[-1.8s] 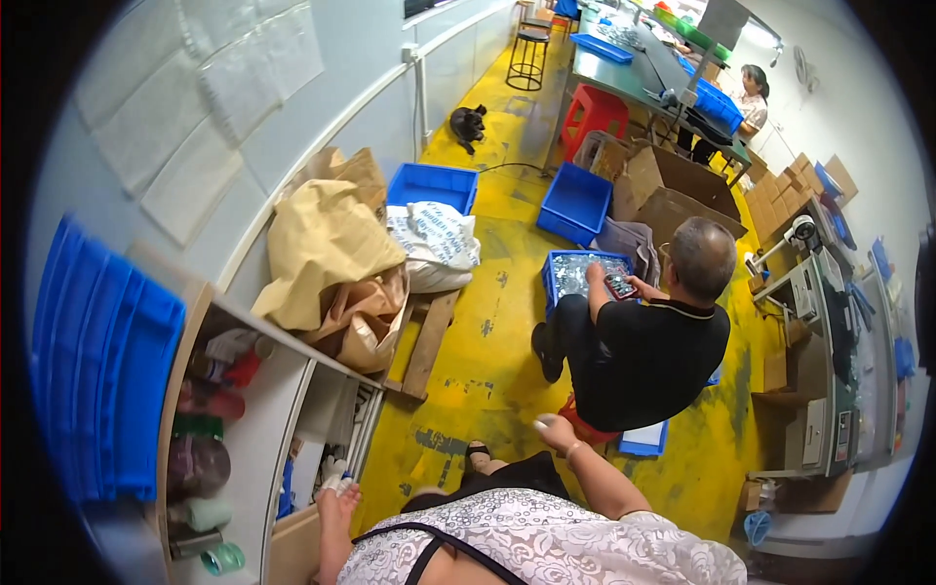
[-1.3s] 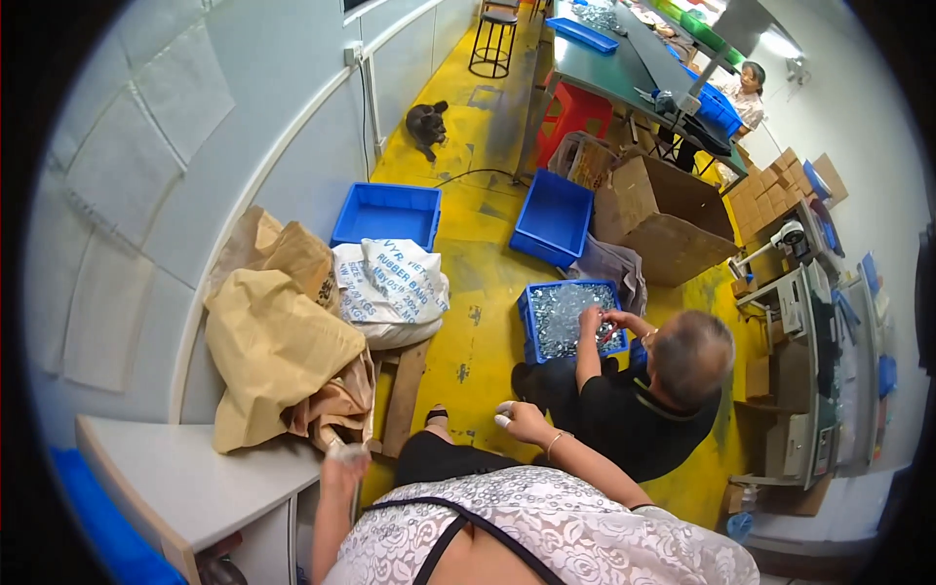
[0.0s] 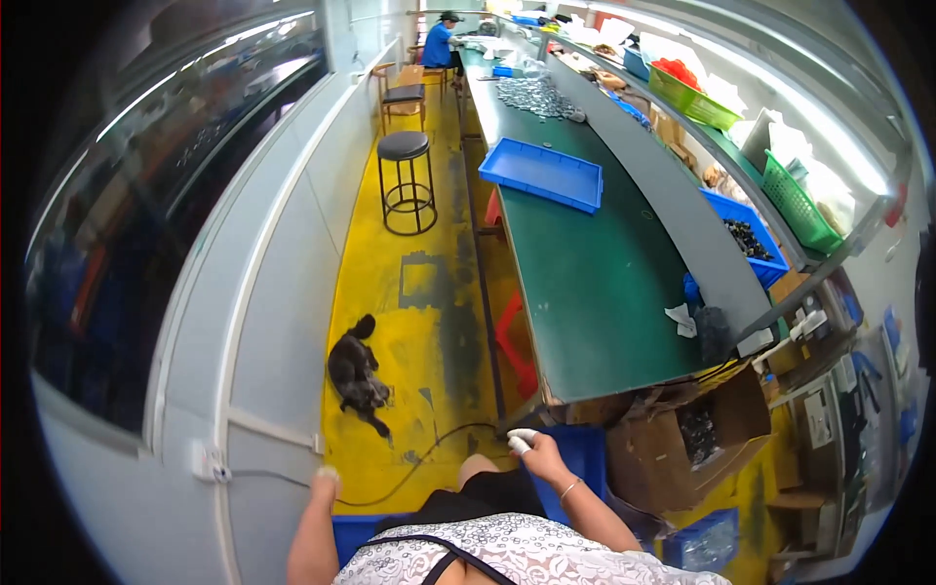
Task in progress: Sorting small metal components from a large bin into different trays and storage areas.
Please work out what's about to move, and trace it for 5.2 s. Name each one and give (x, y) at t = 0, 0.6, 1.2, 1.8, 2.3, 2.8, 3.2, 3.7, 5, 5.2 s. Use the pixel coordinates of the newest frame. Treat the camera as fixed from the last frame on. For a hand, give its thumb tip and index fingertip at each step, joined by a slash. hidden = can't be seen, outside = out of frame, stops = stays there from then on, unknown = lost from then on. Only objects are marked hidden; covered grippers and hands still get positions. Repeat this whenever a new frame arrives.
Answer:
large shallow blue tray: (541, 174) (541, 174) (542, 177) (542, 200) (543, 181) (534, 160) (528, 133) (529, 121) stops
round metal ring gauge: hidden (545, 146) (545, 146) (523, 131) (508, 121) (485, 97) (485, 94) (485, 84) (500, 91) (494, 98)
left hand: (332, 477)/(334, 479) (318, 314)/(317, 315) (370, 181)/(369, 179) (537, 162)/(547, 163) (506, 128)/(512, 131) (483, 103)/(486, 107) (484, 98)/(486, 105) (484, 87)/(487, 95) (493, 95)/(500, 103) (491, 101)/(495, 109)
right hand: (509, 444)/(507, 441) (532, 206)/(523, 216) (536, 207)/(542, 211) (538, 219)/(552, 226) (538, 188)/(552, 194) (534, 158)/(545, 163) (525, 130)/(534, 128) (498, 112)/(501, 114) (486, 102)/(482, 105) (439, 143)/(434, 148)

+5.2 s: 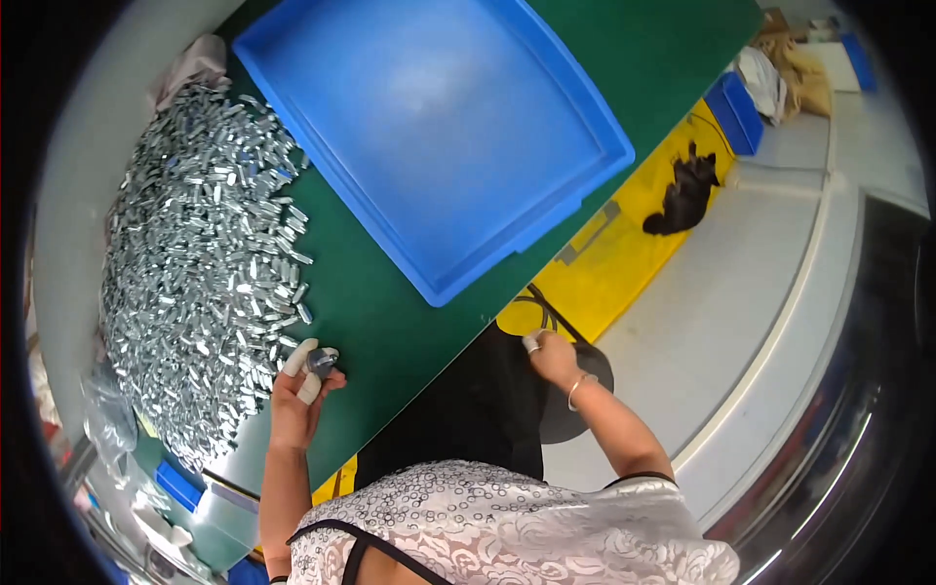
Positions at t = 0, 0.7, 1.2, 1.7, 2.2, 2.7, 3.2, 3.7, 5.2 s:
round metal ring gauge: (317, 361) (325, 366) (273, 442) (263, 448) (268, 442) (265, 447) (284, 428) (262, 404) (261, 459)
round black stool: (567, 383) (552, 399) (599, 361) hidden hidden hidden hidden hidden hidden
silver hex standoff: (328, 360) (337, 365) (304, 428) (293, 438) (297, 441) (289, 435) (317, 401) hidden (280, 435)
left hand: (316, 375)/(312, 340) (323, 384)/(325, 343) (298, 446)/(295, 419) (289, 449)/(287, 422) (289, 451)/(291, 426) (279, 445)/(279, 420) (311, 418)/(306, 383) (297, 405)/(290, 374) (288, 445)/(271, 429)
right hand: (523, 344)/(532, 343) (504, 403)/(512, 398) (523, 374)/(525, 369) (473, 370)/(474, 365) (490, 372)/(487, 368) (443, 307)/(438, 302) (348, 401)/(342, 380) (295, 391)/(296, 383) (196, 400)/(184, 389)

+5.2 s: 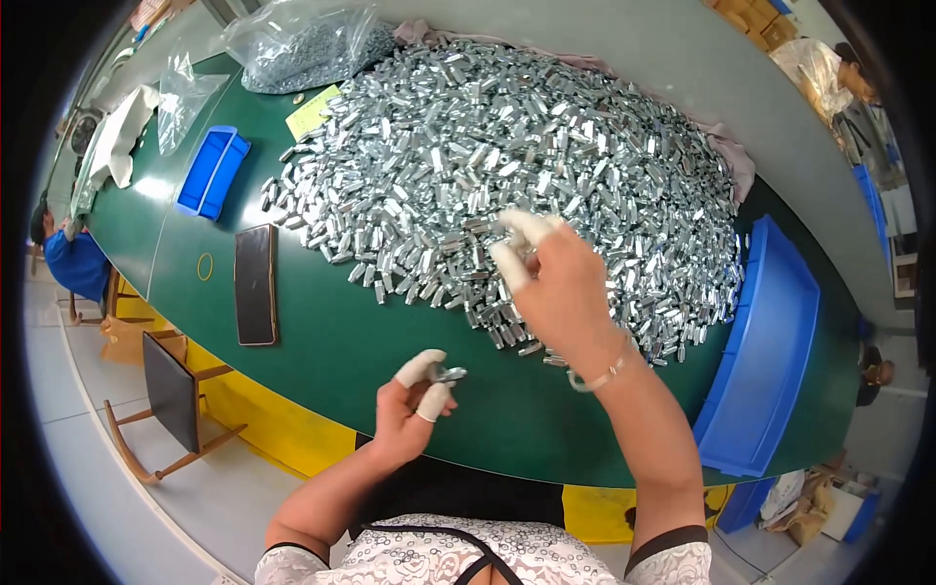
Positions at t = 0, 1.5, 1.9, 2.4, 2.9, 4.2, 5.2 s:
round metal ring gauge: (437, 374) (425, 352) (423, 348) (417, 344) (501, 420) (491, 394) (528, 459)
silver hex standoff: (453, 374) (441, 330) (436, 331) (430, 329) (501, 393) hidden (791, 401)
silver hex standoff: (515, 238) (609, 482) (633, 526) (630, 528) (559, 375) hidden hidden
left hand: (448, 392)/(448, 357) (434, 368)/(430, 333) (432, 360)/(426, 326) (428, 355)/(424, 323) (500, 429)/(503, 394) (503, 396)/(512, 377) (524, 470)/(551, 438)
right hand: (503, 253)/(511, 229) (638, 487)/(611, 462) (651, 537)/(644, 506) (640, 538)/(660, 504) (568, 409)/(578, 384) (721, 406)/(728, 399) (552, 476)/(552, 464)

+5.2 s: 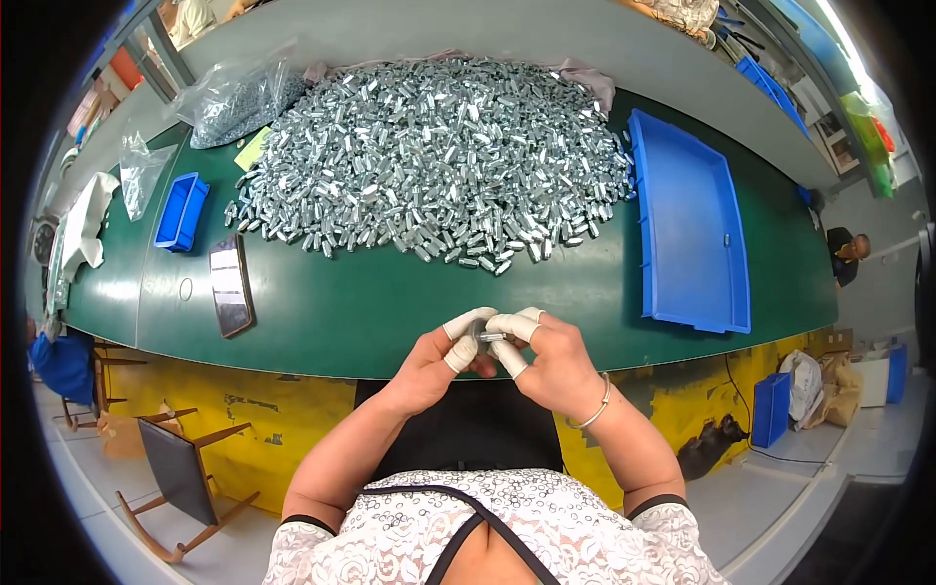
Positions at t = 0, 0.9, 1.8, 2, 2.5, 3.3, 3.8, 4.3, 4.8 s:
round metal ring gauge: (477, 335) (472, 335) (458, 322) (469, 316) (478, 319) (485, 330) (502, 325) (452, 314) (481, 312)
silver hex standoff: (493, 336) (482, 332) (727, 226) stops
silver hex standoff: hidden hidden hidden (532, 273) (493, 319) hidden hidden (726, 240) (726, 240)
left hand: (473, 338)/(494, 317) (476, 356)/(480, 309) (462, 324)/(468, 303) (465, 317)/(477, 303) (475, 328)/(494, 302) (492, 354)/(490, 302) (507, 343)/(509, 304) (449, 307)/(461, 297) (460, 304)/(495, 307)
right hand: (504, 342)/(496, 325) (490, 334)/(490, 335) (595, 239)/(602, 232) (547, 277)/(546, 268) (505, 324)/(498, 309) (499, 324)/(506, 324) (513, 325)/(512, 329) (579, 260)/(581, 255) (509, 314)/(507, 296)

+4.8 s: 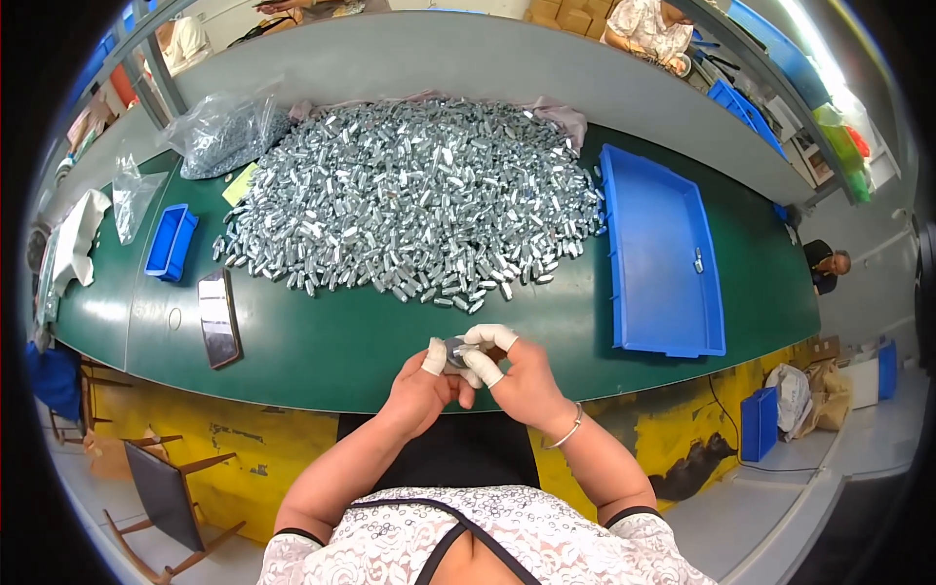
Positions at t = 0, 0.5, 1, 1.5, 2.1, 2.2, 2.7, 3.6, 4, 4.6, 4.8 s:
round metal ring gauge: (453, 351) (469, 372) (456, 383) (451, 385) (447, 381) (449, 382) (454, 384) (427, 367) (450, 359) (435, 381) (429, 374)
silver hex standoff: (468, 348) (475, 368) (468, 377) (465, 376) (463, 377) (462, 377) (461, 378) (682, 254) stops
silver hex standoff: hidden hidden hidden hidden hidden hidden hidden (543, 286) (466, 358) (454, 375) (450, 369)
left hand: (434, 344)/(467, 346) (471, 389)/(483, 351) (469, 408)/(475, 355) (457, 406)/(470, 356) (461, 406)/(457, 350) (460, 408)/(458, 352) (463, 406)/(456, 351) (436, 369)/(435, 345) (433, 357)/(459, 355) (447, 394)/(450, 349) (441, 396)/(439, 345)
right hand: (479, 352)/(477, 335) (495, 381)/(490, 370) (485, 393)/(477, 382) (478, 390)/(472, 378) (454, 378)/(465, 377) (452, 377)/(467, 379) (462, 376)/(467, 383) (549, 291)/(549, 279) (472, 361)/(471, 346) (454, 381)/(455, 373) (440, 371)/(443, 367)

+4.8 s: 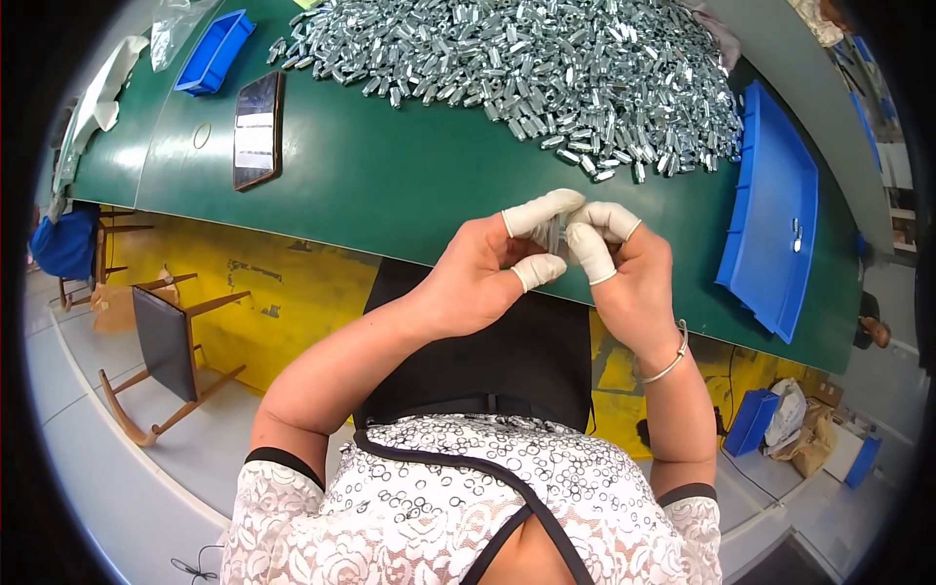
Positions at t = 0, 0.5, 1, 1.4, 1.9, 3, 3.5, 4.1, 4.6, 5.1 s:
round metal ring gauge: (550, 234) (550, 238) (472, 170) (443, 203) (514, 213) (541, 224) (537, 229) (472, 185) (480, 207) (539, 203)
silver hex standoff: (565, 235) (677, 238) (746, 243) (780, 247) stops
silver hex standoff: hidden hidden hidden hidden (634, 162) (574, 217) (576, 228) (732, 256) (793, 273) (793, 273)
silver hex standoff: hidden hidden hidden hidden hidden hidden hidden hidden (598, 137) (576, 179)
left hand: (559, 268)/(572, 199) (548, 260)/(568, 202) (486, 180)/(488, 154) (460, 210)/(460, 177) (528, 220)/(533, 191) (549, 254)/(558, 194) (547, 256)/(561, 205) (491, 188)/(495, 166) (495, 212)/(496, 182) (522, 194)/(552, 197)
right hand: (567, 234)/(568, 229) (575, 222)/(562, 236) (782, 232)/(786, 225) (632, 181)/(639, 175) (629, 175)/(637, 165) (566, 236)/(565, 221) (562, 244)/(562, 236) (742, 239)/(745, 237) (604, 150)/(600, 135) (594, 181)/(592, 158)

